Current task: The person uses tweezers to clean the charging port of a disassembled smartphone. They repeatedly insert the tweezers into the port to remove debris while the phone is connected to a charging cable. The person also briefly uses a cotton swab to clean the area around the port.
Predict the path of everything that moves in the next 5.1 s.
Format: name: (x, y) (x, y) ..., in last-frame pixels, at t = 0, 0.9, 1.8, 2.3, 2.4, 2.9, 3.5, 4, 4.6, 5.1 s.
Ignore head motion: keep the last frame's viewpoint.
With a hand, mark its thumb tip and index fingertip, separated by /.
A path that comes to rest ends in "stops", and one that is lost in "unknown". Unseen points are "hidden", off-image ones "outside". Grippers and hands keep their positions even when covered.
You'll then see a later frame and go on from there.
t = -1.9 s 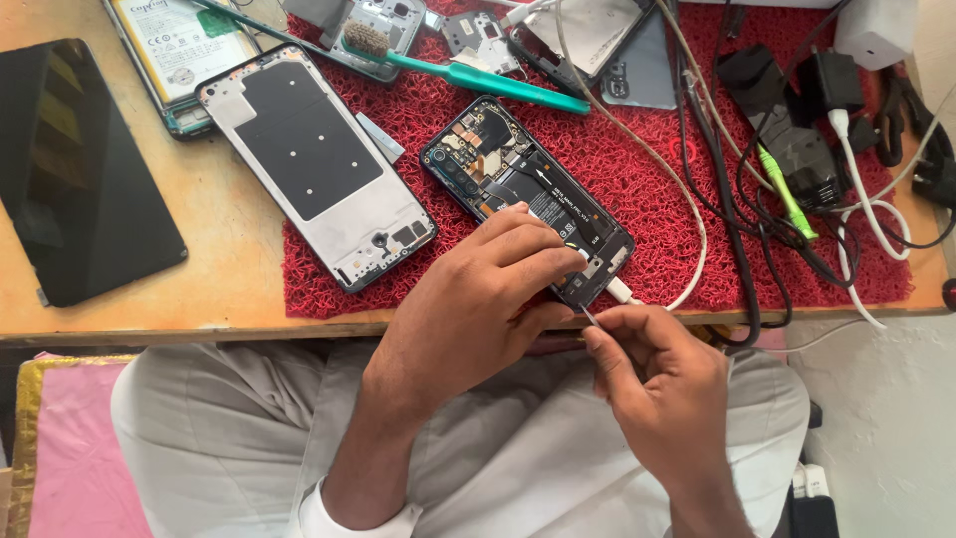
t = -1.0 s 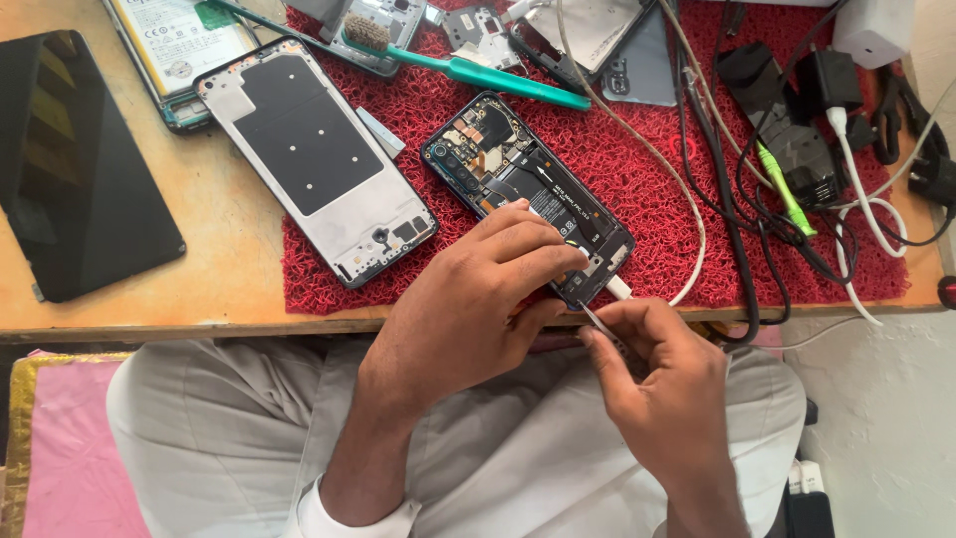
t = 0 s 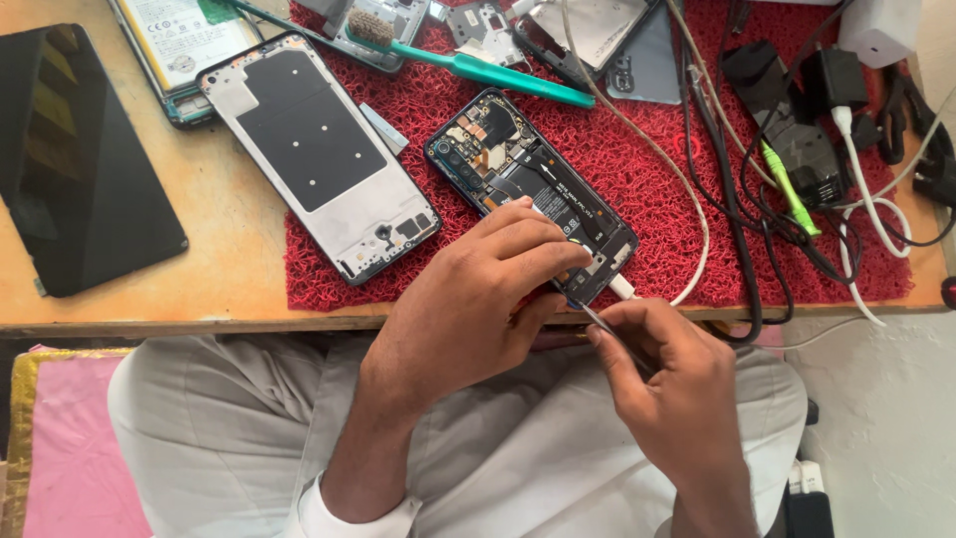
metal tweezers: (611, 333) (615, 315) hidden hidden hidden hidden hidden outside hidden hidden
left hand: (553, 302)/(582, 260) (552, 304)/(586, 251) (725, 523)/(730, 383) outside/(724, 440) outside/(722, 451) outside/(693, 493) outside/(663, 514) outside outside outside
right hand: (594, 331)/(606, 321) (611, 336)/(612, 313) (821, 469)/(795, 442) (804, 496)/(769, 487) (814, 505)/(769, 489) outside/(772, 532) outside outside outside outside

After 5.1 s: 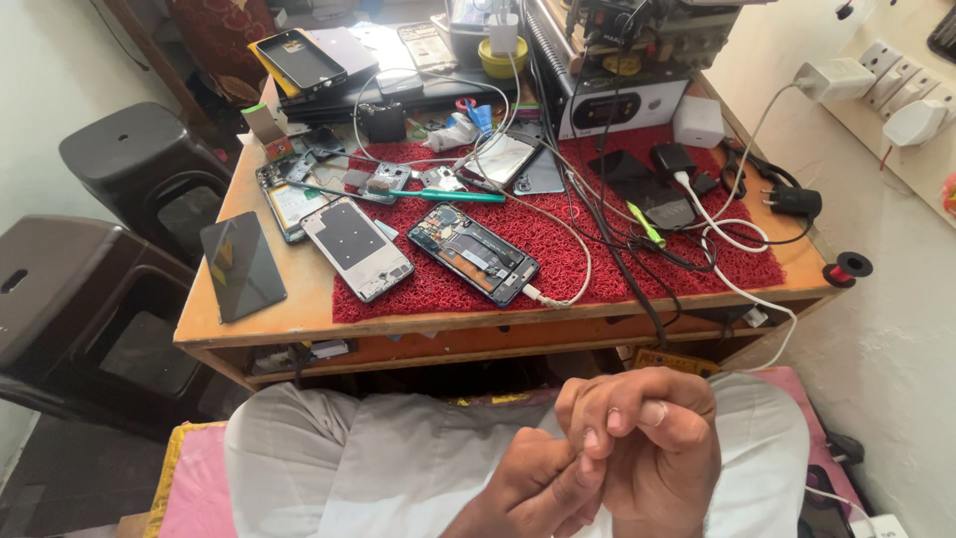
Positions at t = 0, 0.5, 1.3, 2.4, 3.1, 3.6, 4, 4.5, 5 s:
metal tweezers: hidden (607, 470) (531, 438) (369, 447) (439, 469) (501, 386) (583, 312) (559, 265) (589, 294)
left hand: (590, 459)/(568, 514) (596, 487)/(574, 531) (510, 453)/(513, 481) (373, 445)/(397, 487) (436, 440)/(464, 475) (490, 400)/(500, 383) (484, 324)/(457, 282) (500, 294)/(479, 243) (500, 284)/(506, 259)
right hand: (651, 409)/(623, 430) (730, 411)/(687, 428) (571, 436)/(559, 402) (654, 333)/(664, 327) (555, 338)/(560, 330) (498, 437)/(494, 397) (584, 322)/(580, 308) (568, 265)/(550, 252) (605, 295)/(579, 282)

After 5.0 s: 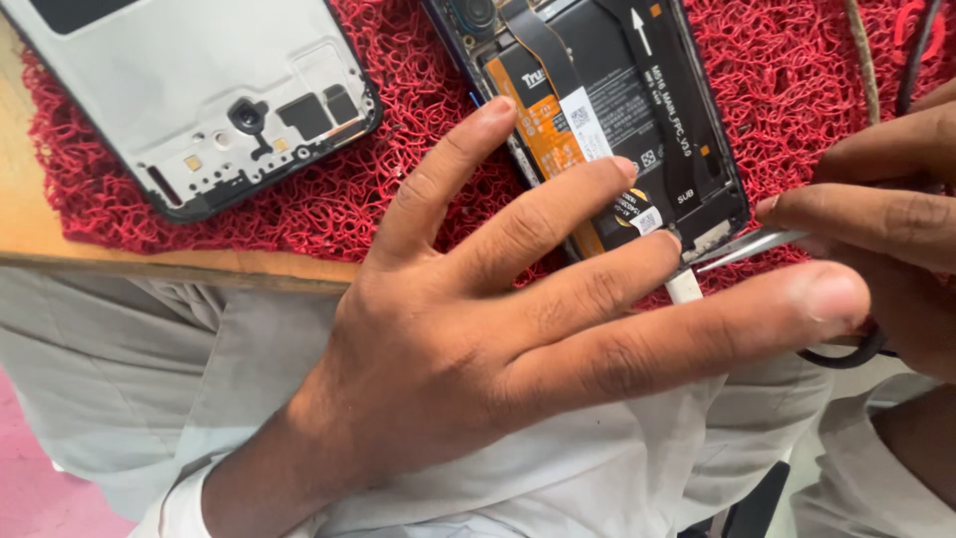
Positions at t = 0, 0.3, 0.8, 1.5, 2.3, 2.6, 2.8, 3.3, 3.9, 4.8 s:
metal tweezers: (777, 238) (789, 237) (810, 235) (838, 234) (845, 250) (841, 251) (833, 242) (824, 237) (807, 250) (761, 233)
left hand: (686, 295)/(797, 296) (694, 306)/(764, 263) (677, 285)/(748, 220) (661, 284)/(716, 219) (675, 295)/(737, 239) (659, 284)/(730, 236) (654, 274)/(724, 226) (654, 271)/(713, 224) (642, 274)/(678, 225) (632, 295)/(675, 187)
right hand: (802, 250)/(785, 212) (806, 274)/(781, 245) (784, 259)/(766, 215) (813, 255)/(772, 222) (834, 294)/(771, 275) (819, 289)/(760, 276) (799, 309)/(744, 269) (786, 284)/(754, 263) (822, 252)/(819, 218) (792, 234)/(775, 199)

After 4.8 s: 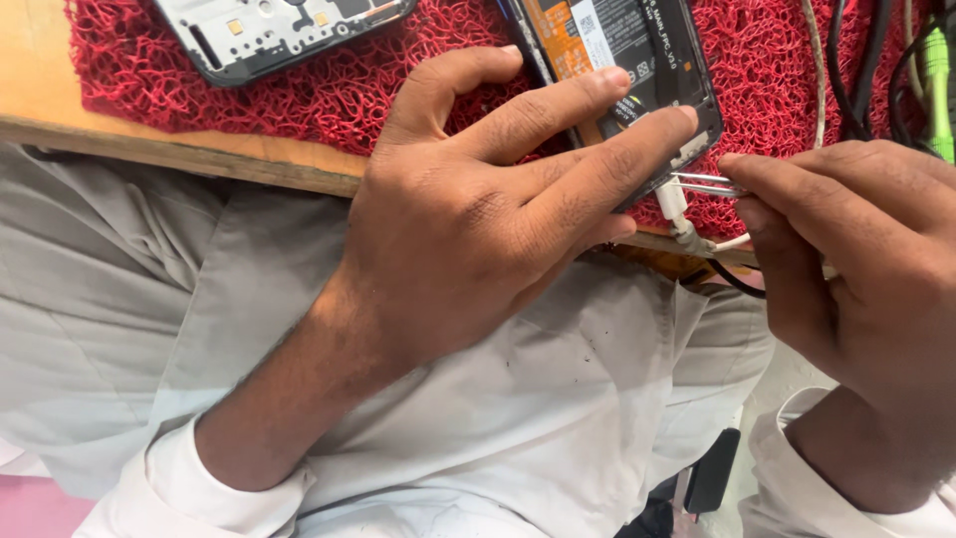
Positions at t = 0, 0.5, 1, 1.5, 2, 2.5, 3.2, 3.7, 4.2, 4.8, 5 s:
metal tweezers: (724, 185) (758, 195) (759, 201) (765, 188) (722, 170) (713, 172) (757, 164) (769, 165) (726, 163) (777, 175) (770, 184)
left hand: (628, 224)/(672, 113) (634, 217)/(669, 113) (634, 226)/(659, 122) (627, 214)/(656, 113) (633, 219)/(659, 119) (626, 213)/(657, 122) (633, 196)/(653, 123) (618, 187)/(655, 120) (615, 194)/(652, 124) (611, 186)/(655, 137) (607, 196)/(658, 142)
right hand: (749, 186)/(736, 152) (745, 205)/(750, 183) (737, 196)/(741, 186) (742, 193)/(754, 173) (746, 169)/(733, 147) (745, 172)/(729, 144) (763, 164)/(752, 136) (761, 178)/(750, 131) (748, 164)/(734, 145) (743, 183)/(756, 141) (739, 191)/(749, 169)

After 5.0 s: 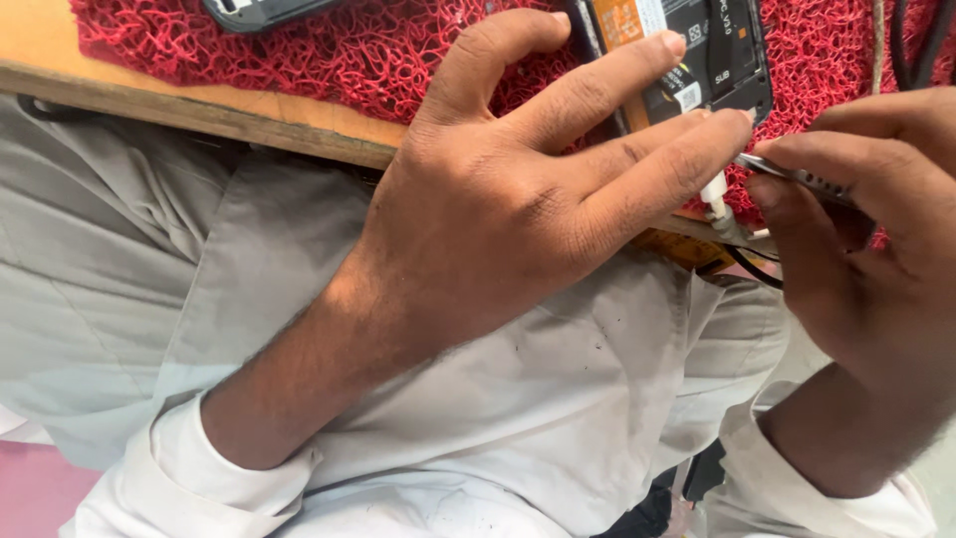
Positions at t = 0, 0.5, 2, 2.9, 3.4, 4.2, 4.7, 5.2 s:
metal tweezers: (807, 179) (756, 157) (752, 163) (769, 158) (773, 161) (780, 164) (749, 158) (779, 156)
left hand: (646, 181)/(708, 124) (642, 176)/(717, 116) (639, 177)/(701, 125) (665, 181)/(745, 109) (661, 182)/(766, 98) (654, 174)/(763, 95) (636, 174)/(742, 93) (664, 150)/(771, 69)
right hand: (773, 185)/(786, 162) (791, 192)/(780, 155) (761, 169)/(778, 142) (775, 175)/(787, 138) (766, 160)/(779, 118) (762, 171)/(790, 149) (767, 172)/(781, 147) (773, 163)/(794, 140)

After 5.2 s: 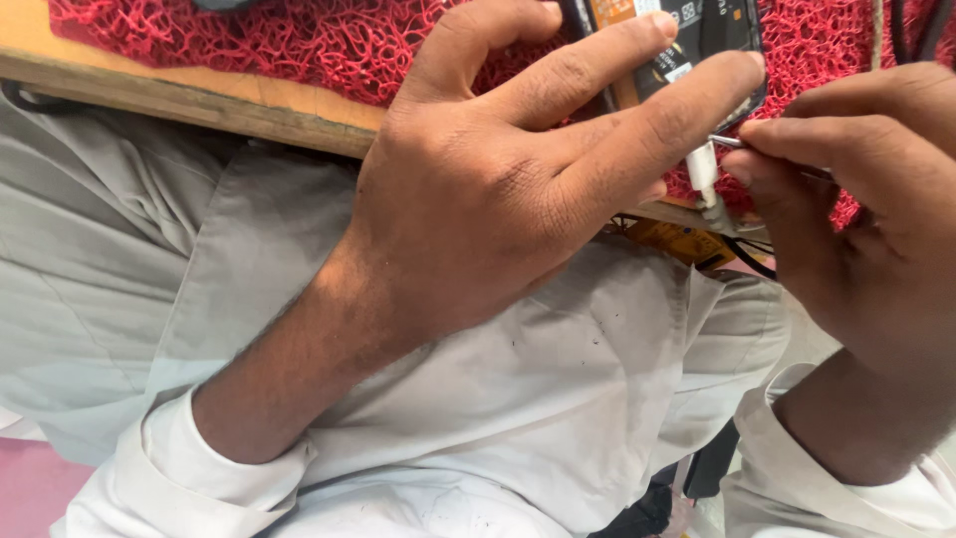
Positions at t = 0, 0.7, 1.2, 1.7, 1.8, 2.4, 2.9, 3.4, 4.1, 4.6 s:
metal tweezers: (754, 151) (767, 113) (780, 75) (844, 42) (828, 56) (813, 30) (798, 20) (819, 7) (883, 36) (905, 32)
left hand: (630, 149)/(723, 67) (561, 307)/(612, 306) (763, 104)/outside (731, 55)/outside (736, 47)/outside (735, 35)/outside (738, 26)/outside (738, 25)/outside (735, 24)/outside (738, 22)/outside
right hand: (749, 158)/(767, 134) (634, 286)/(638, 270) (787, 139)/(797, 113) (836, 65)/(875, 7) (804, 76)/(841, 29) (817, 50)/(867, 7) (804, 48)/(826, 1) (845, 61)/outside (836, 24)/outside (845, 15)/outside

